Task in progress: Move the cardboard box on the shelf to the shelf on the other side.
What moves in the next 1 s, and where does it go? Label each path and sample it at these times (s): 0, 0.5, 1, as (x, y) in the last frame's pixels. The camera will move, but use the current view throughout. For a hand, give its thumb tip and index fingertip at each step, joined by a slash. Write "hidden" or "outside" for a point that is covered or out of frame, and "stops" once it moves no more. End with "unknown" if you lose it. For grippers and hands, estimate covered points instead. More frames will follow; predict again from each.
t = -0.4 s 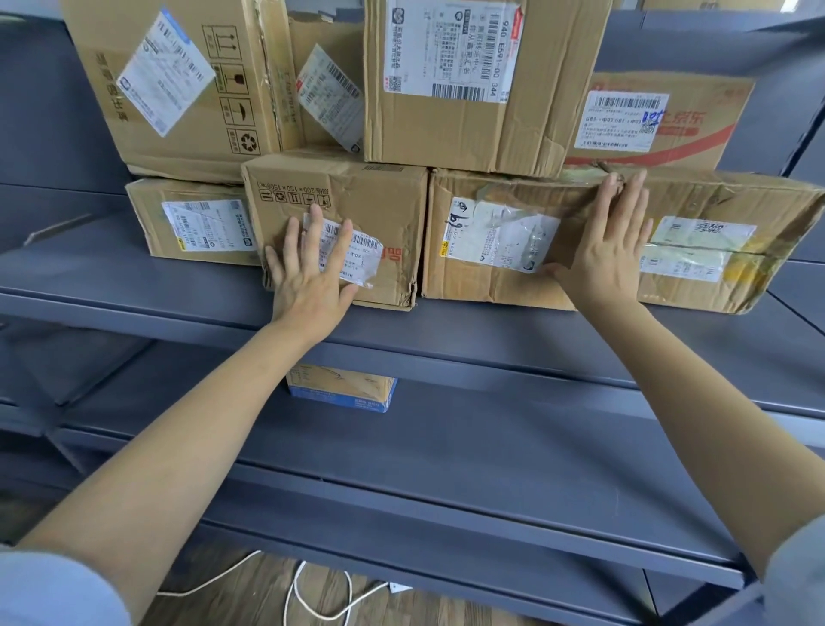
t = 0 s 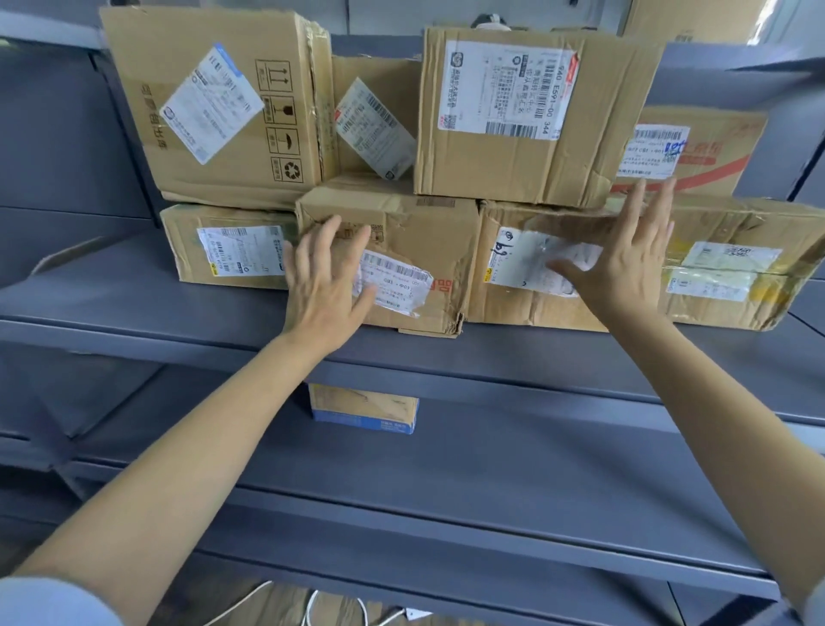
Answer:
cardboard box with white and red shipping label: (528, 119) (464, 114) (405, 110)
left hand: (370, 284)/(360, 233) (330, 218)/(303, 161) (355, 203)/(301, 123)
right hand: (548, 258)/(642, 183) (491, 155)/(557, 125) (432, 183)/(518, 111)

